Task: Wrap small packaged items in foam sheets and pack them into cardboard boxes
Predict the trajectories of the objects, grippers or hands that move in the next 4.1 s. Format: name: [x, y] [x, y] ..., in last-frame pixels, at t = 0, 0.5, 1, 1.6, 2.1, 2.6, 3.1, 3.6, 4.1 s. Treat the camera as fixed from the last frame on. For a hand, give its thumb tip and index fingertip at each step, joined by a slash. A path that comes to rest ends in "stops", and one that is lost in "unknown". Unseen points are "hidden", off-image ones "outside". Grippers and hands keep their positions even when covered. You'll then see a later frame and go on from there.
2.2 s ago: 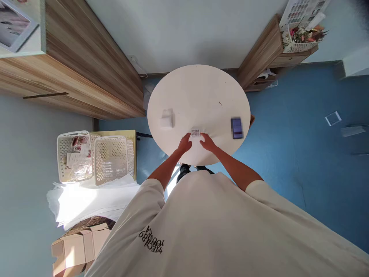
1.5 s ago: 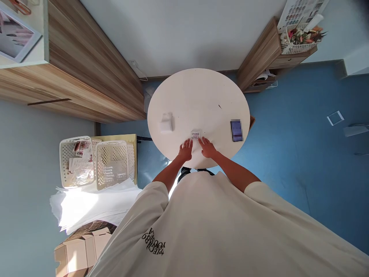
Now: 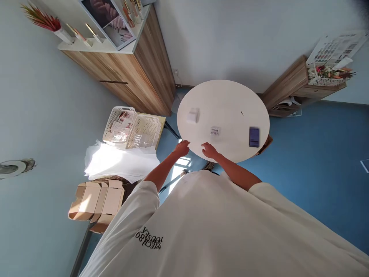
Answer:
white foam sheet: hidden [119, 164] [117, 167] [125, 165] [146, 160] [173, 149] [203, 138] [203, 136] [196, 135]
left hand: [187, 148]/[190, 143] [155, 151]/[163, 146] [146, 156]/[155, 150] [155, 150]/[162, 145] [173, 145]/[177, 135] [193, 139]/[196, 129] [200, 131]/[202, 131] [204, 138]/[207, 132] [204, 144]/[208, 136]
right hand: [204, 150]/[201, 146] [171, 157]/[168, 154] [157, 157]/[157, 157] [165, 150]/[166, 149] [194, 142]/[194, 144] unknown

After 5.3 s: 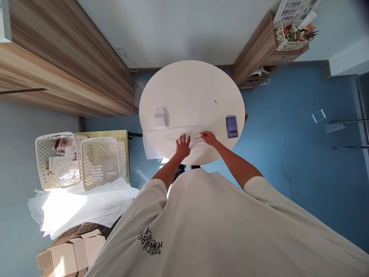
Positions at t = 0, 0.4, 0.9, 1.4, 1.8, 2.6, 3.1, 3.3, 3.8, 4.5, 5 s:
white foam sheet: [176, 141] [178, 142] [179, 142] [187, 125] [196, 116] [190, 115] stops
left hand: [190, 149]/[190, 137] [179, 147]/[177, 140] [176, 144]/[179, 143] [187, 126]/[191, 122] [189, 139]/[192, 131] [184, 148]/[190, 141] [188, 146]/[191, 135] [188, 146]/[191, 138] [190, 145]/[193, 137] [193, 144]/[193, 133] [190, 141]/[192, 133]
right hand: [202, 136]/[200, 136] [201, 136]/[199, 132] [202, 137]/[202, 131] [209, 142]/[209, 140] [207, 138]/[207, 139] [206, 136]/[206, 132] [199, 142]/[200, 134] [199, 144]/[200, 133] [203, 145]/[201, 139] [205, 152]/[201, 149] [204, 148]/[203, 150]

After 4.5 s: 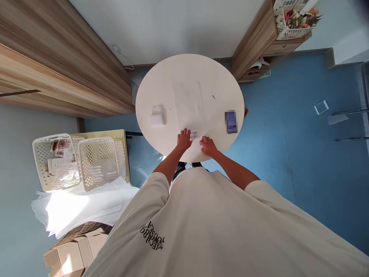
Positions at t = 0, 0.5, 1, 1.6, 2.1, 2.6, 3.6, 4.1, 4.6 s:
left hand: [192, 141]/[191, 130] [189, 138]/[190, 130] [195, 140]/[193, 134] [188, 133]/[189, 132] [191, 140]/[195, 134] [190, 139]/[194, 133] [190, 143]/[192, 141] [185, 135]/[185, 131] [189, 139]/[190, 129]
right hand: [204, 148]/[201, 146] [204, 145]/[202, 146] [201, 136]/[200, 136] [200, 130]/[198, 130] [199, 129]/[198, 129] [200, 138]/[195, 133] [197, 141]/[194, 139] [196, 133]/[196, 131] [194, 135]/[194, 127]

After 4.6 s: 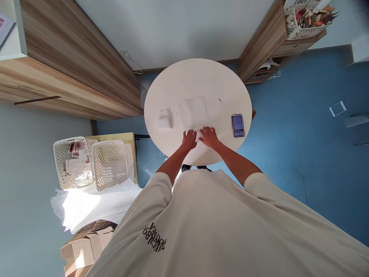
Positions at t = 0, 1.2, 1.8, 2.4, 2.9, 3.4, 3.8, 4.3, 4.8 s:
white foam sheet: [194, 119] [198, 124] [194, 125] [196, 123] [195, 124] [195, 123] [191, 122] stops
left hand: [195, 142]/[196, 133] [196, 147]/[196, 143] [192, 147]/[195, 137] [197, 143]/[199, 132] [198, 144]/[202, 135] [197, 142]/[201, 133] [197, 140]/[198, 130] [192, 145]/[197, 137] unknown
right hand: [200, 138]/[200, 130] [202, 147]/[200, 142] [202, 135]/[200, 129] [208, 138]/[212, 136] [205, 136]/[210, 135] [206, 139]/[208, 136] [200, 140]/[199, 137] [200, 147]/[196, 140] [200, 148]/[194, 140]

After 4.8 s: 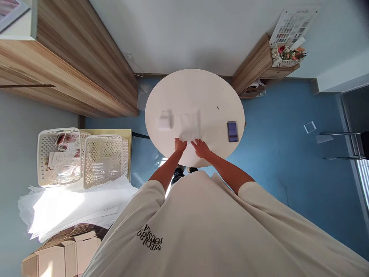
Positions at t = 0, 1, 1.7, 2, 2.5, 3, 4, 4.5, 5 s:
white foam sheet: [189, 127] [191, 125] [195, 125] [194, 125] [195, 125] [195, 127] [195, 134] [194, 131] [193, 131]
right hand: [197, 150]/[192, 142] [198, 152]/[191, 143] [201, 155]/[193, 145] [201, 155]/[194, 146] [202, 149]/[196, 140] [199, 150]/[195, 139] [198, 145]/[196, 141] [196, 139]/[197, 139] [196, 139]/[195, 136]

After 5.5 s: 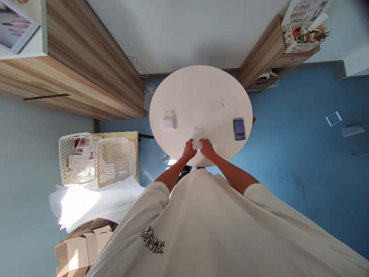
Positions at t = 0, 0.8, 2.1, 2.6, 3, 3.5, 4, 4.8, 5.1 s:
white foam sheet: [198, 138] [197, 138] [188, 125] [181, 122] stops
left hand: [194, 150]/[193, 140] [193, 146]/[193, 138] [180, 142]/[182, 131] [171, 139]/[174, 129] [171, 139]/[174, 129] [171, 141]/[175, 131] [177, 153]/[178, 144] [185, 195]/[185, 185] [169, 214]/[169, 204]
right hand: [203, 150]/[200, 141] [200, 141]/[201, 136] [191, 128]/[194, 128] [185, 125]/[187, 124] [185, 125]/[186, 122] [188, 133]/[185, 129] [197, 148]/[193, 145] [200, 183]/[196, 180] [185, 197]/[182, 193]

